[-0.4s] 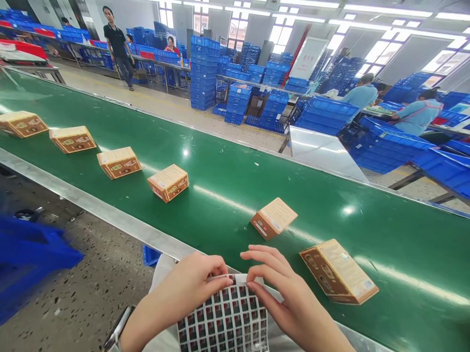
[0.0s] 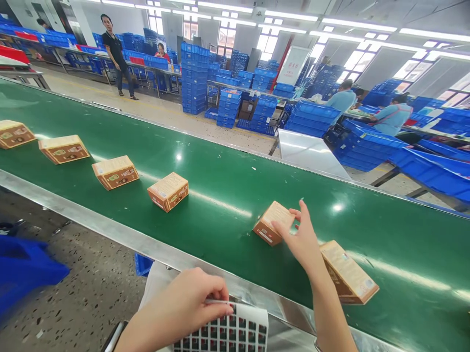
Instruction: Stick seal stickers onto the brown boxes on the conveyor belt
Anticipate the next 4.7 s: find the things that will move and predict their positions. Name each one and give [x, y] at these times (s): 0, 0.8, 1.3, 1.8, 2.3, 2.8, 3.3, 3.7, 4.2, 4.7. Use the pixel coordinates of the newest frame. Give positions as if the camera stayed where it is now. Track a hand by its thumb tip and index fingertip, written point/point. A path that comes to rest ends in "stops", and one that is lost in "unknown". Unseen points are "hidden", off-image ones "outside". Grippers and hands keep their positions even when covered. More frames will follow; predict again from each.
sheet of seal stickers: [228, 330] [252, 343] outside outside [263, 340] [252, 330] [242, 326] [254, 348] [259, 334] [267, 349]
brown and cream box: [273, 223] [270, 253] [285, 259] [300, 264] outside stops
brown and cream box: [168, 192] [168, 192] [168, 192] [168, 192] [168, 192] [168, 192] [168, 192] [264, 226] [272, 247] [287, 251]
left hand: [227, 313]/[225, 318] [262, 335]/[256, 328] [275, 340]/[271, 334] outside/[283, 343] [269, 309]/[265, 314] [245, 301]/[237, 312] [243, 287]/[236, 306] [251, 340]/[250, 341] [257, 320]/[250, 319] [274, 335]/[263, 330]
right hand: [276, 219]/[299, 201] [285, 239]/[277, 236] [298, 246]/[292, 243] [308, 253]/[312, 260] [331, 268]/[331, 265] [273, 297]/[264, 283] [278, 296]/[273, 305] [270, 226]/[281, 203] [288, 236]/[281, 241] [300, 245]/[296, 251]

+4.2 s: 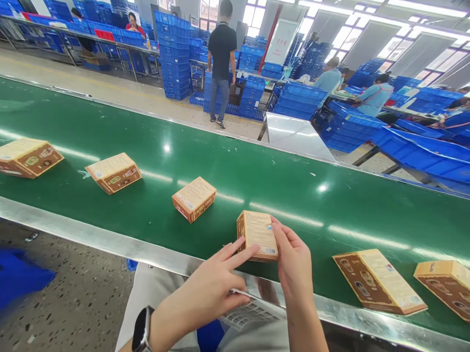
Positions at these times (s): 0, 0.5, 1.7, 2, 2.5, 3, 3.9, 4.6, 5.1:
sheet of seal stickers: [248, 315] [256, 327] [242, 328] [242, 326] [238, 323] [242, 321] [261, 324] [270, 331] [245, 320]
brown and cream box: [258, 235] [272, 238] outside stops
brown and cream box: [194, 198] [194, 198] [194, 198] [194, 198] [194, 198] [194, 198] [288, 248] [310, 254] [387, 278]
brown and cream box: [113, 173] [113, 173] [113, 173] [113, 173] [113, 173] [113, 173] [113, 173] [113, 173] [255, 210]
left hand: [247, 303]/[240, 303] [263, 313]/[252, 310] [250, 293]/[240, 299] [250, 291]/[241, 300] [250, 282]/[240, 293] [246, 285]/[239, 294] [268, 312]/[262, 312] [291, 321]/[282, 318] [233, 301]/[235, 297]
right hand: [274, 222]/[268, 226] [285, 229]/[282, 234] [269, 289]/[261, 282] [268, 288]/[260, 282] [271, 284]/[261, 290] [295, 251]/[295, 246] [301, 237]/[295, 239] [326, 242]/[343, 247] [254, 212]/[267, 190]

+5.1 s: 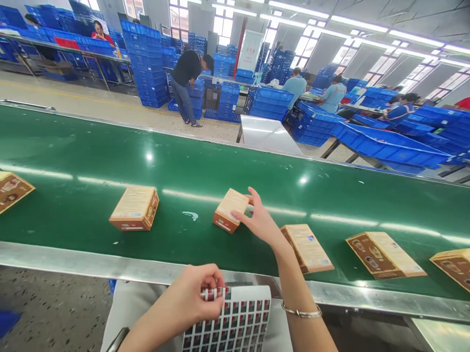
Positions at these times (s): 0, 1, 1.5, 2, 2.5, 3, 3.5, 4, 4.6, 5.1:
sheet of seal stickers: [231, 319] [239, 320] [247, 323] [254, 320] [245, 312] [239, 311] [246, 309] [246, 317] [250, 290] [236, 300]
brown and cream box: [231, 210] [247, 234] [260, 236] [272, 238] [397, 257] stops
brown and cream box: [134, 208] [134, 208] [134, 208] [134, 208] [134, 208] [134, 208] [248, 223] [258, 223] [361, 242] [361, 242]
left hand: [219, 303]/[221, 298] [235, 291]/[236, 295] [253, 295]/[252, 296] [267, 295]/[266, 298] [233, 278]/[232, 275] [228, 270]/[230, 274] [239, 277]/[247, 283] [252, 279]/[257, 287] [243, 270]/[245, 273] [229, 271]/[227, 282]
right hand: [234, 212]/[245, 190] [266, 229]/[263, 233] [269, 222]/[268, 224] [283, 220]/[295, 222] [254, 263]/[244, 257] [254, 265]/[243, 269] [260, 212]/[258, 214] [269, 214]/[272, 218] [267, 244]/[265, 238] [240, 266]/[233, 269]

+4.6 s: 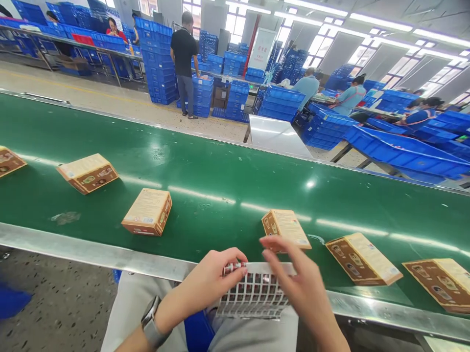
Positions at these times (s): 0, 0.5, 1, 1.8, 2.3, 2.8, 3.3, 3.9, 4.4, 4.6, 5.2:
sheet of seal stickers: [251, 291] [238, 301] [239, 305] [192, 306] [211, 303] [221, 307] [228, 308] [231, 339] [221, 317] [225, 309] [233, 319]
brown and cream box: [147, 212] [147, 212] [147, 212] [207, 218] [224, 221] [234, 222] [249, 225] [369, 253] stops
left hand: [245, 271]/[247, 274] [231, 271]/[228, 282] [222, 270]/[221, 276] [208, 275]/[209, 286] [220, 272]/[220, 279] [236, 278]/[237, 284] [248, 281]/[248, 289] [242, 326]/[239, 330] [223, 276]/[214, 294] [225, 275]/[219, 297] [224, 289]/[214, 307]
right hand: [271, 246]/[269, 240] [243, 266]/[236, 269] [265, 262]/[263, 268] [283, 228]/[271, 226] [242, 206]/[239, 208] [249, 211]/[248, 216] [262, 212]/[271, 212] [296, 215]/[312, 213] [298, 263]/[289, 260] [237, 274]/[230, 269] [247, 203]/[254, 191]

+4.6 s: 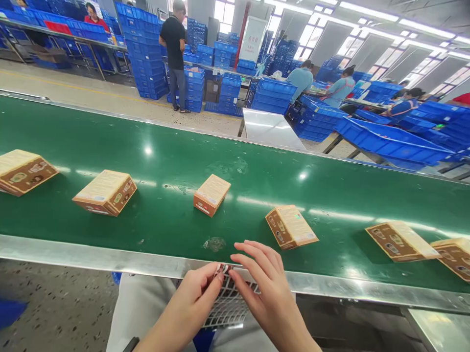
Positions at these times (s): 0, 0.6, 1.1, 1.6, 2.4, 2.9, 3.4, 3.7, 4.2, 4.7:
sheet of seal stickers: [229, 301] [238, 310] [238, 295] [252, 299] [273, 304] [234, 317] [232, 308] [233, 285] [243, 293] [251, 297]
brown and cream box: [211, 195] [211, 195] [232, 232] [246, 233] [266, 235] [389, 251] stops
brown and cream box: [105, 193] [105, 193] [105, 193] [105, 193] [105, 193] [105, 193] [105, 193] [105, 193] [235, 221] [248, 220]
left hand: [228, 269]/[223, 290] [227, 282]/[218, 300] [220, 287]/[227, 298] [241, 291]/[245, 302] [256, 292]/[257, 304] [237, 271]/[224, 292] [231, 266]/[219, 285] [227, 261]/[225, 274] [241, 268]/[234, 283] [255, 266]/[251, 283]
right hand: [240, 267]/[233, 263] [246, 197]/[252, 185] [243, 214]/[243, 202] [261, 224]/[260, 228] [284, 219]/[291, 219] [240, 262]/[233, 266] [238, 260]/[235, 268] [246, 198]/[249, 194] [256, 213]/[253, 216] [264, 214]/[262, 216]

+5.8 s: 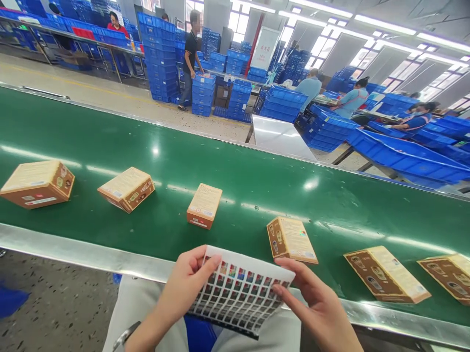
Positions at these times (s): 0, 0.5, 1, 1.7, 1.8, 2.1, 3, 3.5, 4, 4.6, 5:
sheet of seal stickers: [239, 291] [239, 331] [230, 328] [232, 324] [230, 321] [250, 339] [243, 333] [259, 336] [242, 326] [235, 317] [244, 327]
brown and cream box: [204, 205] [204, 205] [204, 205] [204, 205] [204, 205] [265, 219] [280, 242] [292, 244] [346, 257] stops
brown and cream box: [126, 189] [126, 189] [126, 189] [126, 189] [126, 189] [126, 189] [126, 189] [126, 189] [126, 189] [126, 189] [263, 247]
left hand: [225, 254]/[220, 266] [250, 295]/[246, 298] [231, 288]/[230, 302] [228, 281]/[231, 296] [226, 282]/[229, 296] [247, 331]/[243, 331] [265, 303]/[262, 312] [280, 306]/[275, 314] [242, 286]/[246, 290] [238, 283]/[242, 293] [247, 303]/[248, 313]
right hand: [274, 284]/[273, 266] [256, 297]/[254, 301] [258, 293]/[251, 290] [260, 287]/[246, 287] [269, 273]/[261, 278] [269, 214]/[284, 191] [294, 231]/[290, 236] [304, 230]/[320, 228] [266, 279]/[256, 269] [281, 221]/[288, 209] [270, 233]/[267, 213]

